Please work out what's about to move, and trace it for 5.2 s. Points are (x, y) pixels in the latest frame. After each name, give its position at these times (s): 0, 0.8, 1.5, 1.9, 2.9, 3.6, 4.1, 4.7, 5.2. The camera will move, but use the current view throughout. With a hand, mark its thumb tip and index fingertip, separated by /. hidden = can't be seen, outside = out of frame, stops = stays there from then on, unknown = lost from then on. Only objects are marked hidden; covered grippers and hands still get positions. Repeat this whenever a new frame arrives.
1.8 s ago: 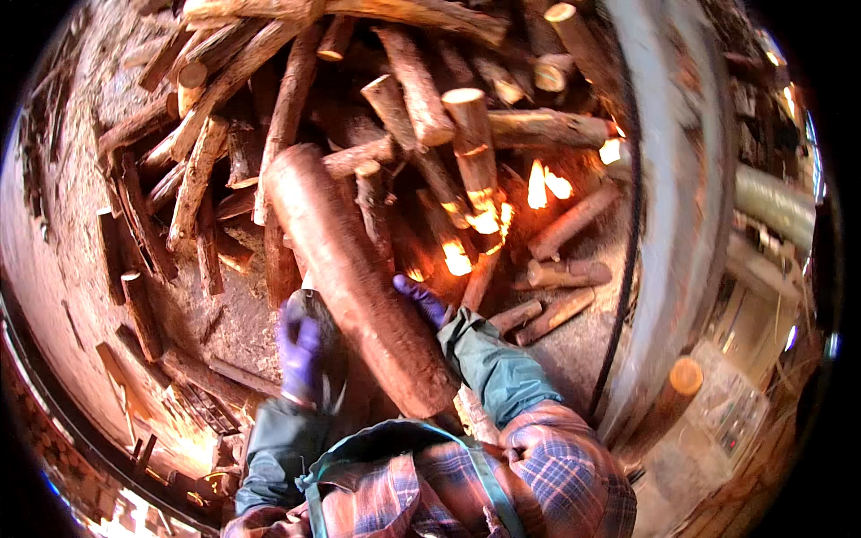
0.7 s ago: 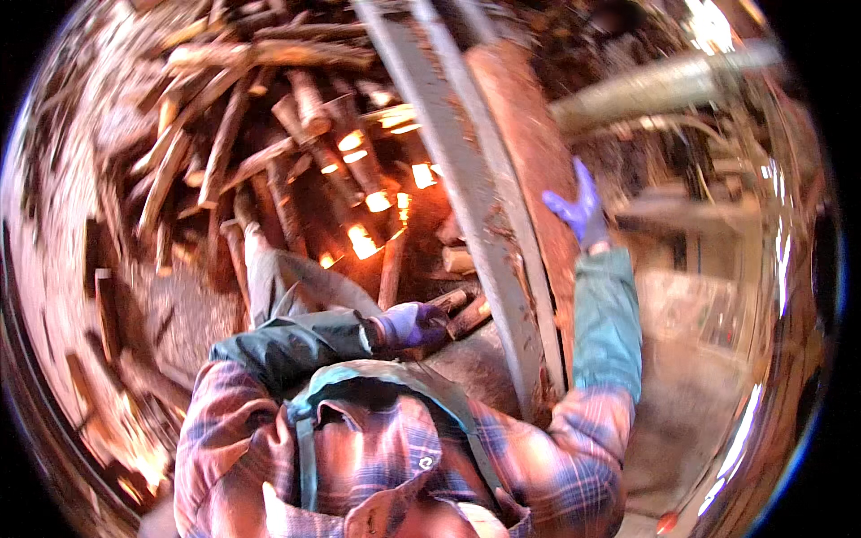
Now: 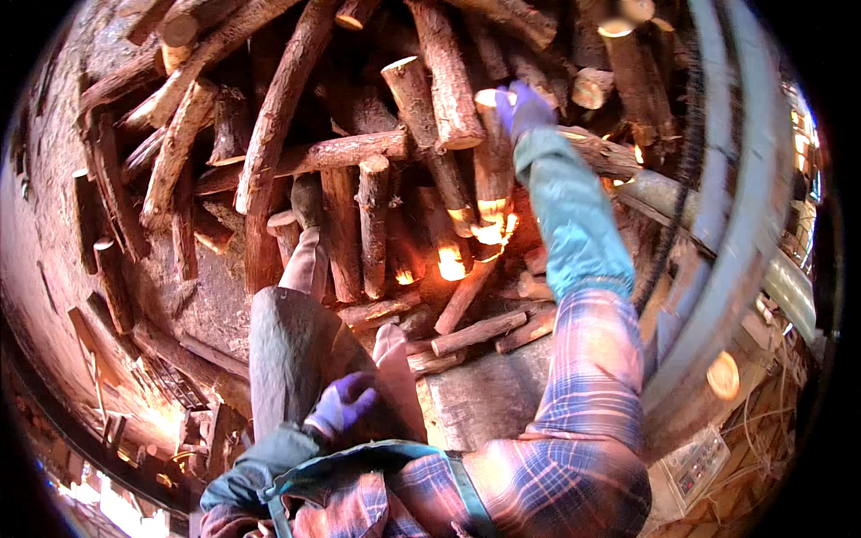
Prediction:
reddish log with a pale cut end: (492, 161) (490, 294) (475, 284) (465, 302) (551, 460) (664, 390) (668, 412) hidden hidden
straight reddish log: (342, 229) (342, 229) (342, 229) (342, 229) (342, 229) (342, 229) (342, 229) (338, 236) (338, 247)
left hand: (377, 393)/(376, 377) (480, 294)/(471, 290) (433, 280)/(426, 272) (460, 276)/(465, 271) (529, 479)/(542, 471) (485, 469)/(481, 457) (434, 449)/(434, 435) (320, 365)/(321, 358) (343, 278)/(323, 250)
right hand: (504, 92)/(517, 93) (510, 293)/(511, 287) (532, 240)/(521, 242) (497, 285)/(496, 276) (561, 496)/(570, 458) (647, 428)/(674, 409) (626, 455)/(641, 447) (324, 246)/(366, 237) (361, 247)/(356, 248)

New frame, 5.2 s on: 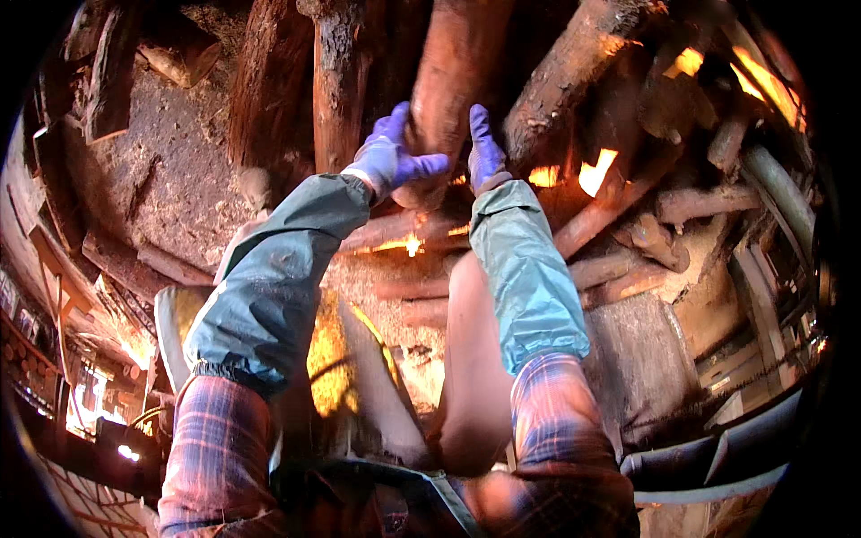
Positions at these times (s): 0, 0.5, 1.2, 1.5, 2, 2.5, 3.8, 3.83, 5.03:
straight reddish log: (451, 94) (420, 382) hidden hidden hidden hidden hidden hidden hidden
thick dark red log: (266, 81) (266, 81) (266, 81) (266, 81) (266, 81) (268, 65) outside hidden (738, 458)
left hand: (437, 162)/(401, 105) (421, 460)/(383, 377) outside (562, 532)/(570, 516) (497, 508)/(504, 479) (257, 110)/(240, 76) outside outside (513, 503)/(511, 476)
right hand: (472, 115)/(454, 119) (432, 344)/(378, 328) unknown

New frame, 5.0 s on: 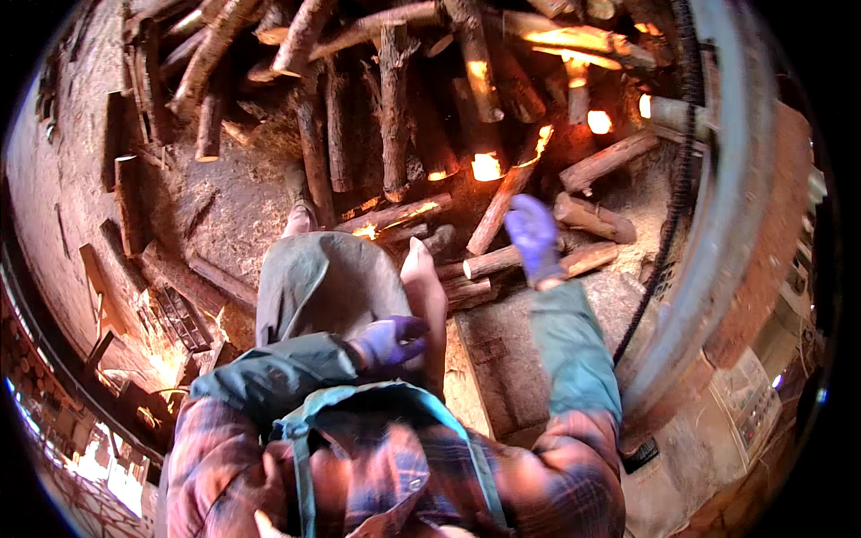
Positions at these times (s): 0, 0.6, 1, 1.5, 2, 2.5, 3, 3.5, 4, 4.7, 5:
reddish log with stringy bark: (430, 134) (483, 147) (367, 126) (372, 178) (787, 158) (774, 150) (765, 321) stops
short thick brown log: (478, 132) (478, 132) (478, 132) (478, 132) (478, 132) (478, 132) (478, 132) (495, 138) (422, 180) (490, 99) hidden
left hand: (425, 341)/(424, 326) (454, 169)/(434, 172) (339, 147)/(352, 159) (365, 275)/(349, 251) (610, 368)/(608, 234) (623, 373)/(627, 345) (454, 313)/(454, 294) (459, 194)/(451, 171) (415, 185)/(419, 199) (456, 214)/(415, 140) (667, 327)/(688, 279)
right hand: (515, 218)/(525, 200) (471, 160)/(476, 157) (394, 126)/(379, 133) (401, 189)/(366, 195) (792, 250)/(756, 167) (778, 176)/(786, 169) (585, 208)/(591, 191) (529, 142)/(528, 148) (445, 166)/(421, 179) (493, 142)/(476, 113) unknown

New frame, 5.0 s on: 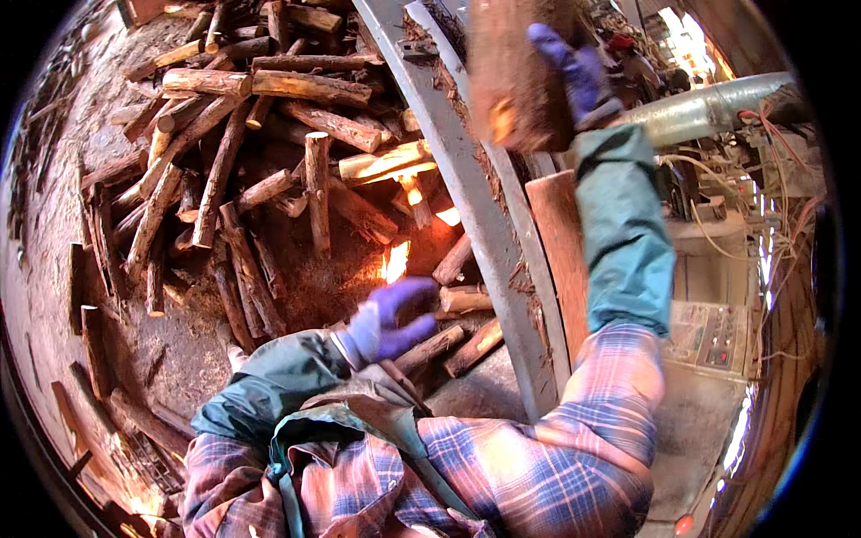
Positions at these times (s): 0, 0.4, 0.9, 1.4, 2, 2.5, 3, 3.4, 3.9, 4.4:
short thick brown log: (522, 67) (501, 105) (496, 126) (496, 126) hidden hidden hidden hidden hidden hidden
orange-brown log with peeling bark: (312, 87) (312, 87) (312, 87) (312, 87) (312, 87) (312, 87) (312, 87) (230, 83) (170, 153) (235, 111)
left hand: (429, 325)/(430, 287) (390, 346)/(388, 335) (369, 356)/(367, 344) (191, 312)/(193, 303) (191, 252)/(197, 251) (198, 256)/(205, 254) (149, 288)/(154, 288) (140, 282)/(144, 282) (158, 164)/(177, 171) (221, 150)/(221, 138)
right hand: (534, 47)/(535, 29) (506, 123)/(531, 80) (407, 114)/(415, 87) (207, 275)/(213, 268) (217, 222)/(225, 224) (177, 191)/(188, 193) (232, 89)/(257, 91) (244, 72)/(244, 78) (187, 180)/(168, 192) (206, 128)/(224, 120)

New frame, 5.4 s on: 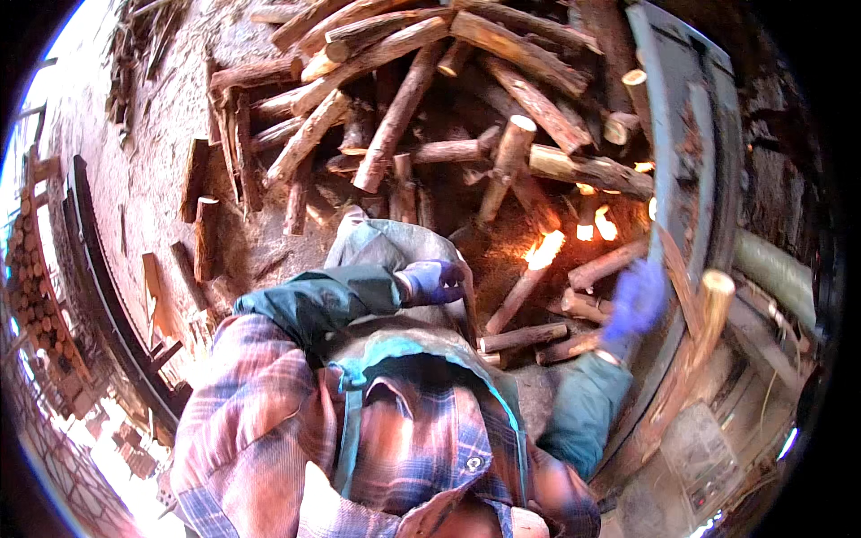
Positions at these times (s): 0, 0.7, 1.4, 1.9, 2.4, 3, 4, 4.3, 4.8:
long pinkish-brown log: (397, 118) (408, 119) (538, 153) (735, 235) (709, 278) (709, 278) (709, 278) hidden hidden
knotty tan log: (506, 168) (506, 168) (506, 168) (506, 168) (506, 168) (521, 185) (614, 137) (810, 288) (739, 159)
left hand: (464, 299)/(466, 287) (326, 252)/(325, 241) (517, 124)/(533, 123) (548, 250)/(549, 249) (451, 252)/(454, 249) (376, 283)/(379, 282) (596, 195)/(605, 180) (772, 266)/(782, 221) (526, 286)/(526, 273)
right hand: (626, 280)/(640, 269) (409, 120)/(422, 126) (534, 203)/(537, 168) (717, 292)/(747, 283) (598, 217)/(615, 201) (533, 168)/(548, 153) (542, 270)/(615, 240) (787, 272)/(818, 249) (719, 223)/(753, 217)

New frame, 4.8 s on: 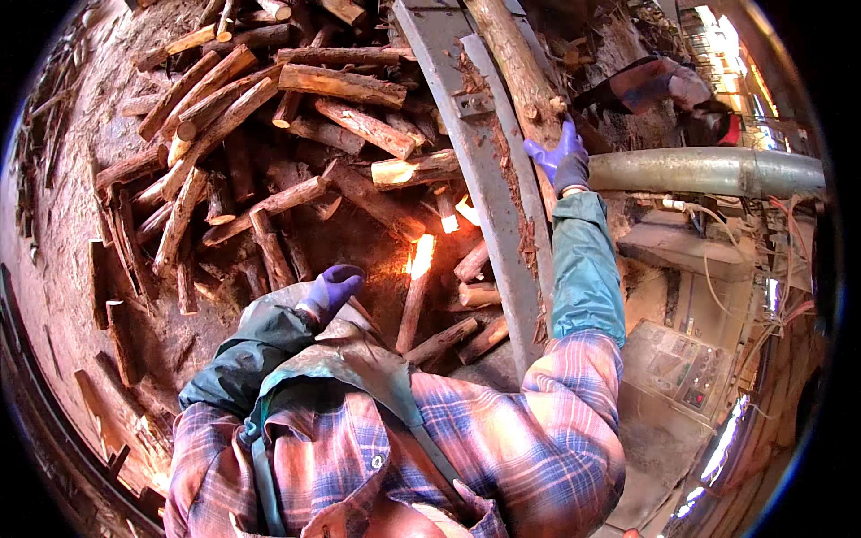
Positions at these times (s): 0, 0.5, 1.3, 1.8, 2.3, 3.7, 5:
knotty tan log: (518, 74) (514, 123) hidden hidden hidden hidden hidden
short grey-brown log: (118, 383) (118, 383) (118, 383) (118, 383) (130, 401) (139, 393) (558, 225)
left hand: (360, 281)/(360, 271) (292, 312)/(293, 306) (181, 396)/(183, 396) (137, 389)/(133, 395) (136, 402)/(122, 404) (163, 398)/(169, 392) (373, 371)/(387, 345)
right hand: (531, 142)/(570, 119) (359, 174)/(357, 166) (203, 307)/(208, 292) (172, 319)/(164, 308) (149, 339)/(139, 336) (183, 367)/(193, 370) (590, 222)/(634, 166)

